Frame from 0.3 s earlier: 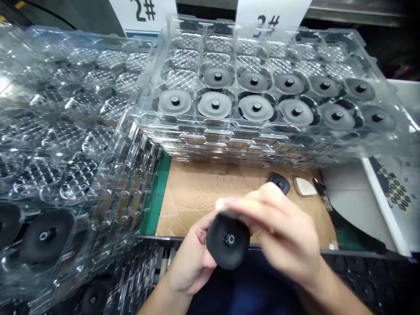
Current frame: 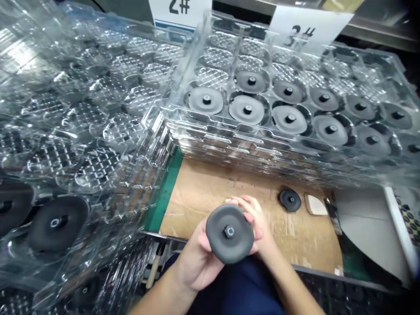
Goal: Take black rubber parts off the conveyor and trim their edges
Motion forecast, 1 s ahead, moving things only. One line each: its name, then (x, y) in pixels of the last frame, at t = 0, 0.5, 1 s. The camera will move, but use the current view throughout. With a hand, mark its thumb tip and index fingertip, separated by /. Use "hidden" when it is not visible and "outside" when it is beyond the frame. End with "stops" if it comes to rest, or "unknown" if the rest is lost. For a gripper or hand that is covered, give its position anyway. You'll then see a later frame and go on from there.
black round rubber part: (230, 233) (219, 227) (212, 234)
left hand: (209, 238)/(238, 207) (234, 254)/(181, 198) (226, 268)/(197, 192)
right hand: (239, 210)/(232, 200) (262, 239)/(261, 216) (251, 252)/(239, 236)

